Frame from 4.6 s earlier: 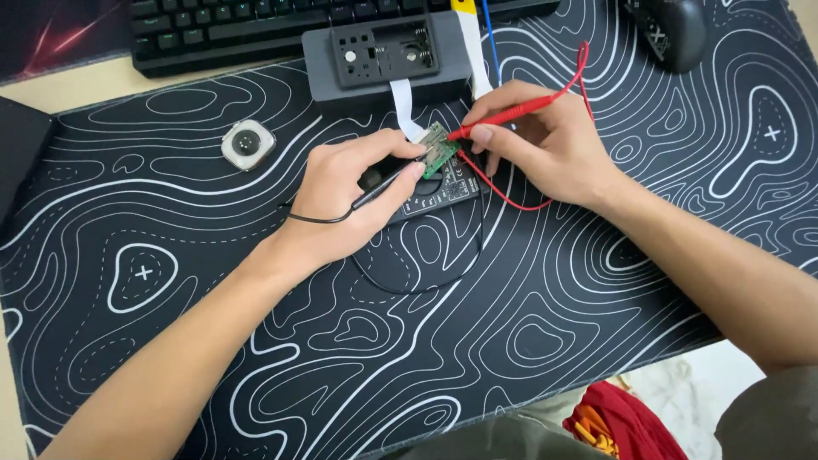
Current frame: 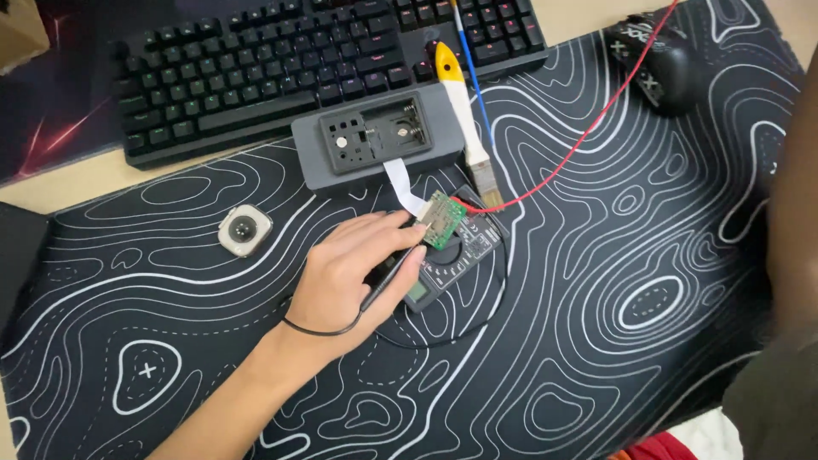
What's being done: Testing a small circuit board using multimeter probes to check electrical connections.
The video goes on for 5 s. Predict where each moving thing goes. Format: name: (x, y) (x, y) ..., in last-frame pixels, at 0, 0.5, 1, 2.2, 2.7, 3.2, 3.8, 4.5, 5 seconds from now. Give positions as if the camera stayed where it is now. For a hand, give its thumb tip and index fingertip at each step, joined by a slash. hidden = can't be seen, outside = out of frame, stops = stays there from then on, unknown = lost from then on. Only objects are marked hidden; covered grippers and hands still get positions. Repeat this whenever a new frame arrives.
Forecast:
red multimeter probe: hidden (603, 74) (507, 217) stops
small green circuit board: (441, 218) (440, 232) (438, 236) (443, 232) stops
left hand: (420, 255)/(423, 236) (417, 267)/(422, 245) (415, 270)/(419, 246) (427, 259)/(425, 246) (430, 260)/(425, 253) (428, 265)/(425, 257) (428, 267)/(428, 258) (426, 264)/(427, 247) (429, 263)/(428, 247)

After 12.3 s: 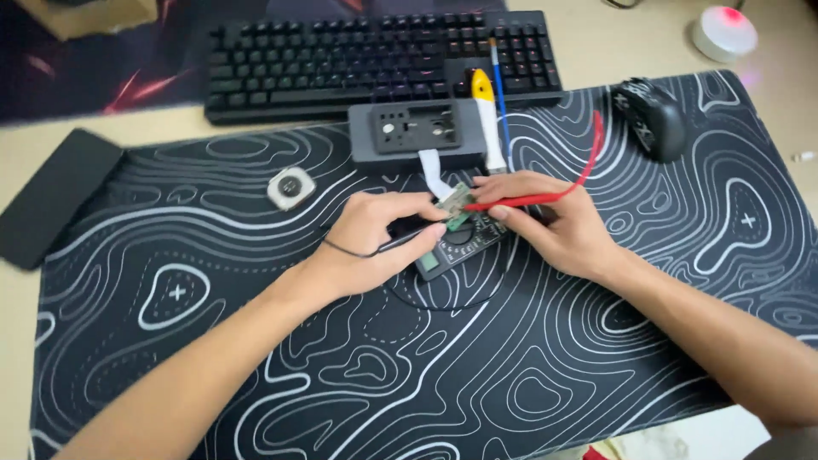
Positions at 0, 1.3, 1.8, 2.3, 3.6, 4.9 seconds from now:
left hand: (443, 228)/(445, 223) (450, 221)/(446, 230) stops

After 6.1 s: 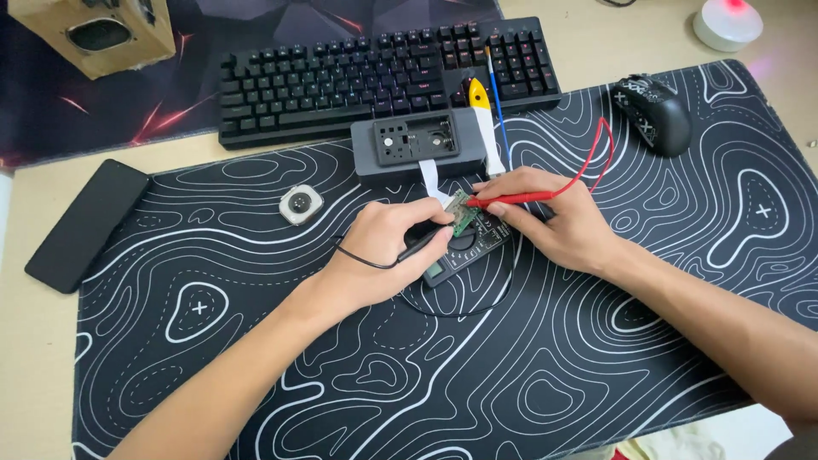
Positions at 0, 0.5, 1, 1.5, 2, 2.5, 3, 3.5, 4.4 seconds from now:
black multimeter probe: (418, 244) (421, 246) (416, 243) (420, 241) (419, 244) (398, 237) (405, 241) stops

